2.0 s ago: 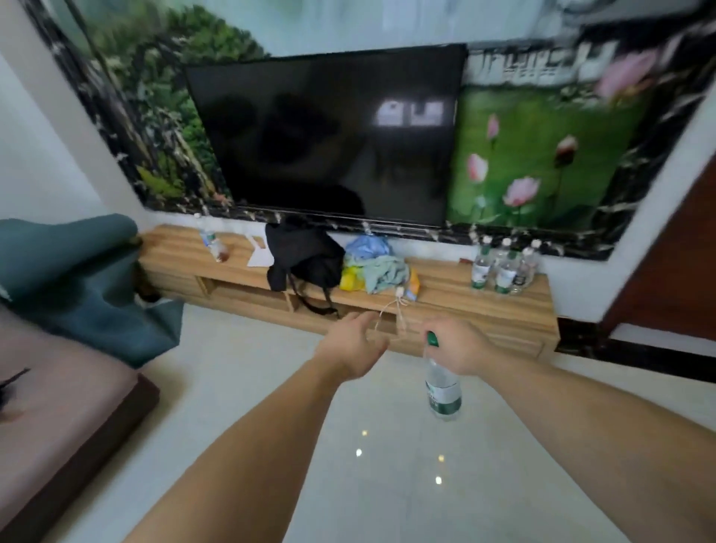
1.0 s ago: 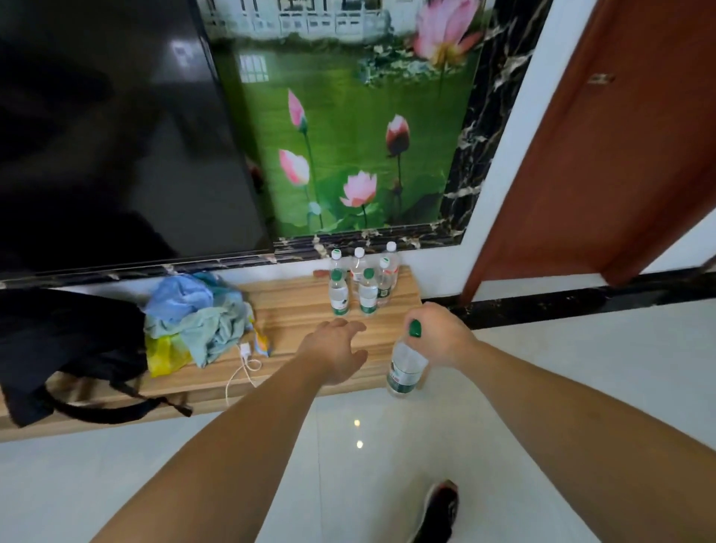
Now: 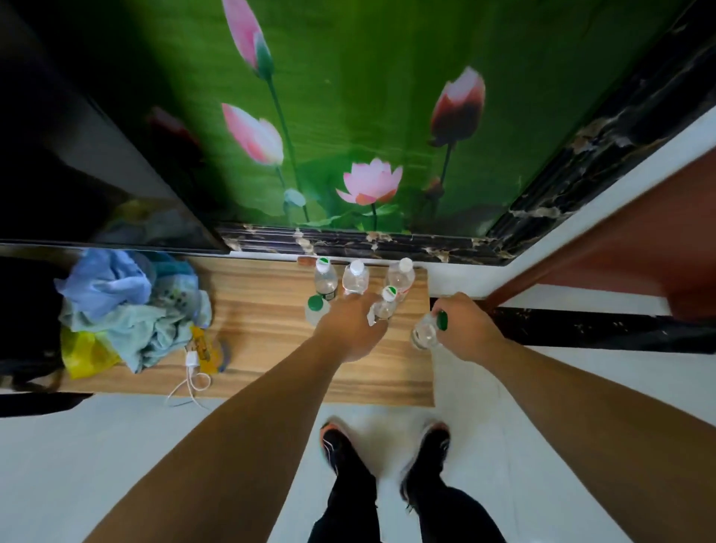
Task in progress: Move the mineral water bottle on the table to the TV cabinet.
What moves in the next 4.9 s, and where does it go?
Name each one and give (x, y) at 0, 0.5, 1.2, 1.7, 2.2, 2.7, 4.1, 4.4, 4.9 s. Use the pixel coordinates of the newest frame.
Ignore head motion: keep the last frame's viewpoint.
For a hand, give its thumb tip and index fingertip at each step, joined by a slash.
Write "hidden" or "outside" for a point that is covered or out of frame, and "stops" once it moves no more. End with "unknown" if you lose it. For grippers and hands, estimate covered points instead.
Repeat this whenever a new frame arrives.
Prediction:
green-capped water bottle with green label: (427, 329) (403, 320) (408, 316) stops
left hand: (384, 319)/(378, 294) (387, 312)/(376, 295) (362, 299)/(353, 281) (289, 312)/(252, 281) outside unknown
right hand: (442, 331)/(433, 318) (418, 315)/(409, 306) (415, 291)/(411, 268) (365, 256)/(341, 215) outside unknown

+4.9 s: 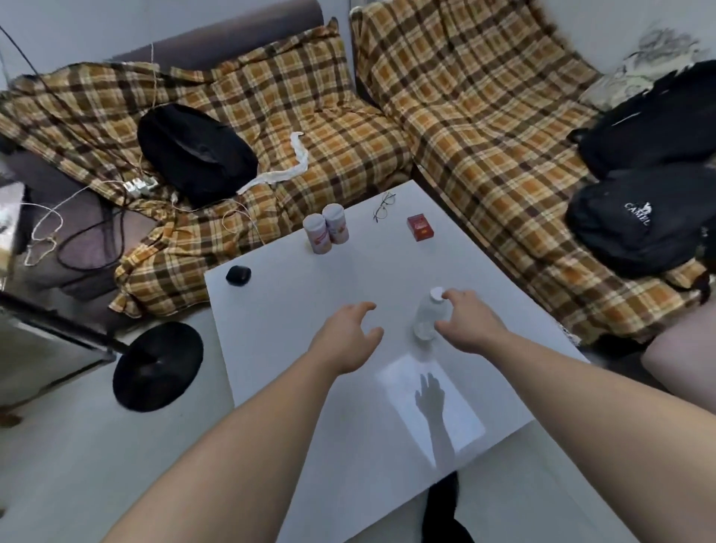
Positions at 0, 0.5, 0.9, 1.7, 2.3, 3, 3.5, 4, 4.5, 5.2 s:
clear white-capped water bottle: (428, 316) (422, 323) (411, 345) outside hidden hidden hidden hidden hidden hidden
left hand: (380, 323)/(371, 300) (363, 294)/(354, 286) (297, 317)/(297, 303) outside unknown
right hand: (439, 320)/(443, 292) (429, 302)/(425, 297) (406, 324)/(407, 315) outside unknown

